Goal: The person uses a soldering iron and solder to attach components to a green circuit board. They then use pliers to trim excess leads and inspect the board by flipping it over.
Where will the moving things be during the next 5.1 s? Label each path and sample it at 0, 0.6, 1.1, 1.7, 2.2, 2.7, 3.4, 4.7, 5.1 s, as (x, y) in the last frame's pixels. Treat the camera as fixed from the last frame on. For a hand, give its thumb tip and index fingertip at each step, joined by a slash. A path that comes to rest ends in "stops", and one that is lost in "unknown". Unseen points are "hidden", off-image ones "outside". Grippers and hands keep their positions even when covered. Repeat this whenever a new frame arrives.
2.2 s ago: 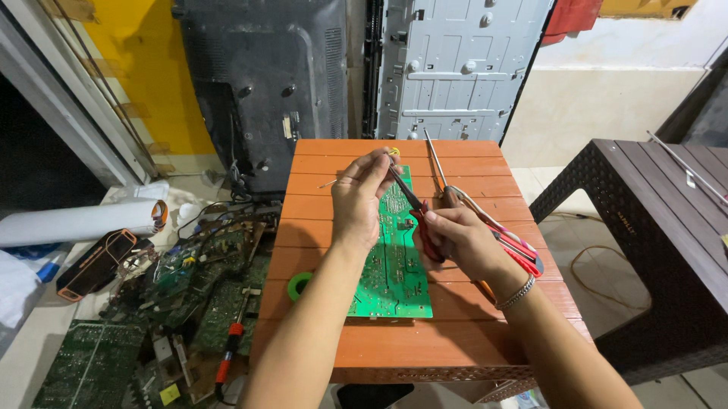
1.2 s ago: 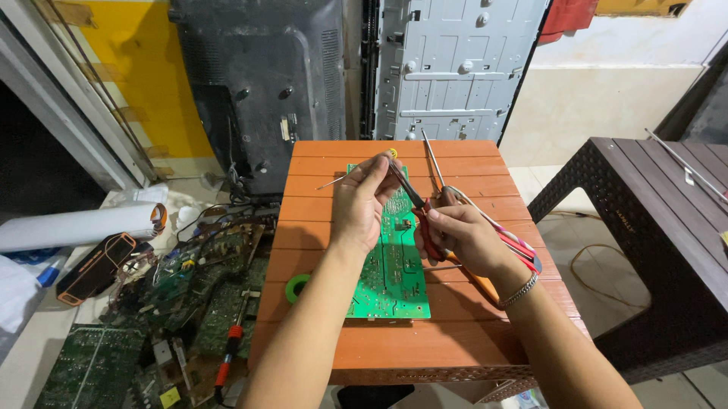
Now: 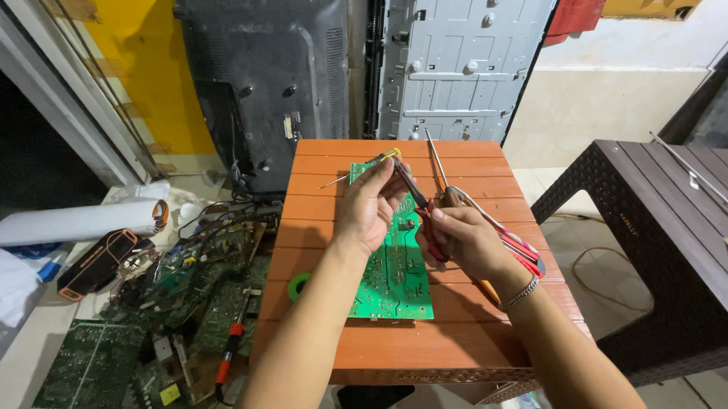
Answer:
red-handled needle-nose pliers: (423, 207) (461, 210) (468, 203) (498, 202) (461, 211) (451, 212) (463, 220) (473, 200) (486, 227)
red utility knife: (521, 252) (521, 252) (521, 252) (521, 252) (521, 252) (521, 252) (521, 252) (521, 252) (503, 264)
small black electronic component: (391, 159) (390, 155) (390, 158) (391, 160) (390, 160) (390, 160) (389, 162) (407, 176) (416, 188)
left hand: (390, 161)/(397, 156) (388, 158)/(391, 151) (385, 158)/(386, 153) (388, 162)/(388, 153) (388, 160)/(389, 152) (389, 162)/(390, 154) (387, 161)/(388, 156) (406, 180)/(407, 173) (415, 189)/(413, 182)
right hand: (430, 209)/(437, 243) (421, 208)/(423, 242) (424, 212)/(425, 242) (422, 213)/(424, 245) (424, 212)/(428, 246) (431, 213)/(440, 241) (429, 213)/(437, 243) (456, 226)/(465, 226) (484, 275)/(485, 255)

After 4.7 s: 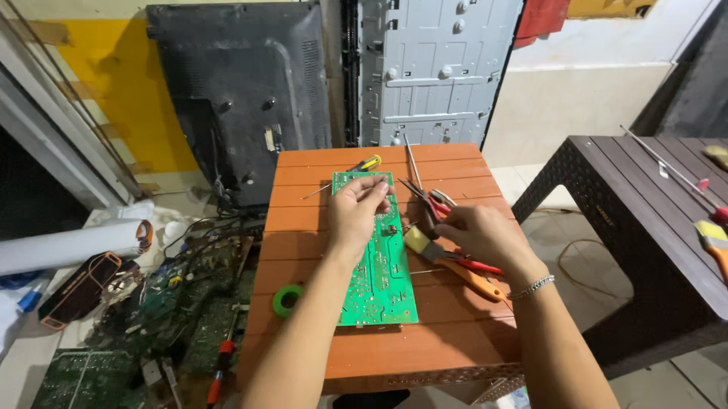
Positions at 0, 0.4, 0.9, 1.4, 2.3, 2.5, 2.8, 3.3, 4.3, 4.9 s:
red-handled needle-nose pliers: (430, 203) (445, 241) stops
red utility knife: (475, 264) (474, 262) (577, 257) (594, 319) (427, 195) (419, 196) (421, 197) (424, 197) (436, 201) (449, 194)
small black electronic component: (387, 182) (397, 192) hidden hidden (408, 195) (407, 197) (414, 203) (411, 198) stops
orange plastic table: (305, 244) (305, 244) (305, 244) (303, 262) stops
left hand: (386, 185)/(387, 178) (396, 193)/(394, 187) (257, 226)/(257, 218) (247, 324)/(253, 326) (409, 197)/(409, 195) (412, 200)/(412, 198) (412, 204)/(415, 205) (412, 200)/(413, 200) (414, 207)/(415, 194) (412, 197)/(416, 196)
right hand: (437, 228)/(446, 227) (467, 274)/(467, 255) (543, 256)/(569, 266) (555, 320)/(589, 331) (426, 201)/(428, 192) (421, 205)/(422, 199) (438, 198)/(442, 195) (427, 206)/(427, 197) (422, 208)/(427, 194) (434, 198)/(438, 189)

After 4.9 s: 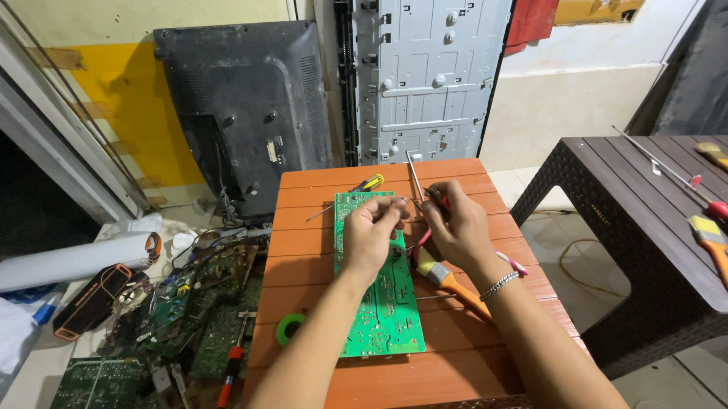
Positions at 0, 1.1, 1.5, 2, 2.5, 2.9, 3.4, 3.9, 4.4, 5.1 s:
red utility knife: (438, 199) (418, 205) (411, 207) (416, 205) (421, 202) (457, 177) (416, 204) (423, 199) (457, 182) (423, 204)
right hand: (425, 204)/(428, 195) (455, 188)/(456, 186) (412, 217)/(414, 209) (472, 181)/(478, 176) (420, 209)/(421, 199) (453, 187)/(458, 188) (420, 212)/(421, 205) (425, 207)/(427, 202) (456, 189)/(462, 189) (420, 210)/(420, 201)

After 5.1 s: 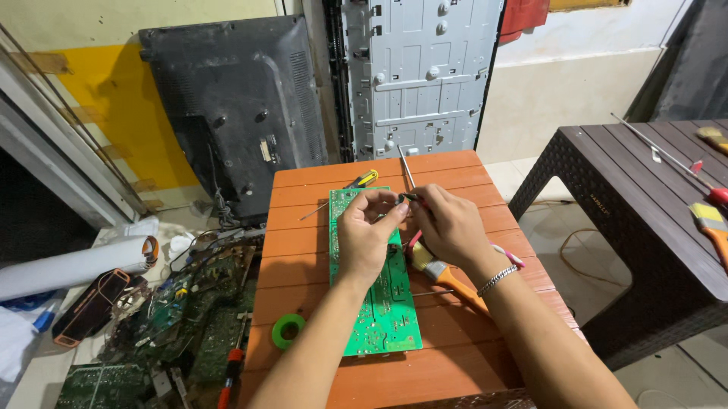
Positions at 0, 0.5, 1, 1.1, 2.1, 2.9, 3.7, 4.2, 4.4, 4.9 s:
red utility knife: (416, 200) (410, 200) (404, 200) (405, 199) (411, 194) (452, 218) (482, 243) stops
orange and black soldering iron: (233, 367) (233, 367) (233, 367) (233, 367) (233, 367) (233, 367) (233, 367) (234, 368) (202, 377) (271, 388)
left hand: (407, 206)/(397, 197) (392, 202)/(379, 200) (387, 203)/(377, 215) (389, 203)/(377, 217) (391, 197)/(366, 213) (315, 169)/(310, 163) (193, 394)/(195, 398) (219, 389)/(202, 393) (184, 403)/(187, 408) outside
right hand: (414, 206)/(413, 197) (418, 197)/(420, 194) (406, 208)/(409, 204) (414, 201)/(420, 198) (412, 203)/(416, 196) (449, 193)/(453, 186) (460, 179)/(456, 187) (453, 179)/(448, 190) (452, 181)/(451, 186) outside

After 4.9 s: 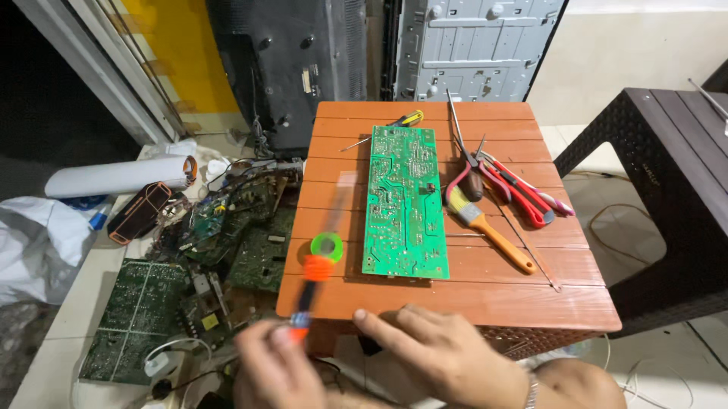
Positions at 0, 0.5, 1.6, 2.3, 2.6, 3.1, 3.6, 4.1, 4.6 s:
orange and black soldering iron: (309, 290) (482, 261) (483, 260) (501, 266) (520, 266) (514, 286) (514, 284) stops
green solder spool: (326, 247) (326, 247) hidden (447, 277) (433, 193) hidden hidden hidden hidden
small black electronic component: hidden hidden hidden hidden hidden (430, 155) (432, 160) (437, 161) (442, 164)
left hand: (277, 333)/(280, 328) (354, 272)/(363, 269) (439, 257)/(432, 251) (431, 227)/(425, 227) (428, 148)/(420, 153) (428, 161)/(422, 160) (431, 167)/(425, 163) (436, 168)/(430, 162) (441, 170)/(435, 166)
right hand: (395, 343)/(369, 308) (468, 299)/(473, 283) (478, 296)/(479, 282) (491, 290)/(499, 286) (526, 301)/(525, 276) (541, 305)/(540, 283) (543, 296)/(534, 278) (546, 290)/(537, 276) (547, 290)/(536, 277)

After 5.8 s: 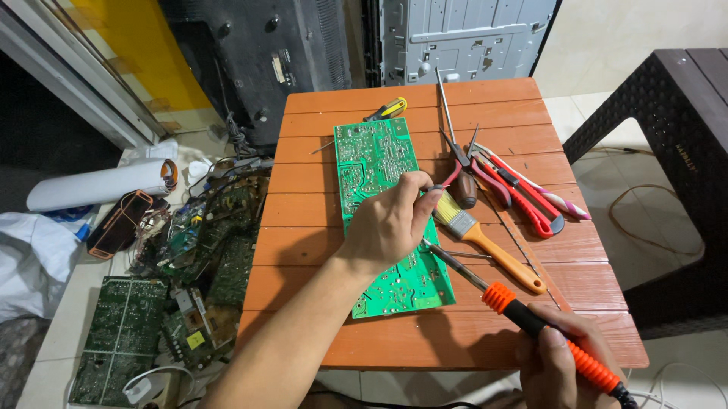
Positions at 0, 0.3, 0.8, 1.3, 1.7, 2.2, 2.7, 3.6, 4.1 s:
orange and black soldering iron: (514, 310) (523, 311) (514, 311) (513, 313) (516, 315) (516, 317) (514, 319) (515, 320) (526, 321)
left hand: (435, 196)/(427, 187) (421, 192)/(415, 183) (429, 195)/(423, 187) (435, 198)/(428, 189) (432, 196)/(425, 187) (433, 197)/(427, 190) (434, 198)/(429, 191) (431, 194)/(426, 190) (356, 147)/(352, 156)
right hand: (549, 331)/(537, 310) (556, 335)/(543, 310) (547, 334)/(537, 313) (549, 336)/(539, 315) (554, 340)/(542, 316) (553, 341)/(540, 319) (555, 340)/(539, 320) (555, 343)/(543, 324) (564, 348)/(552, 324)

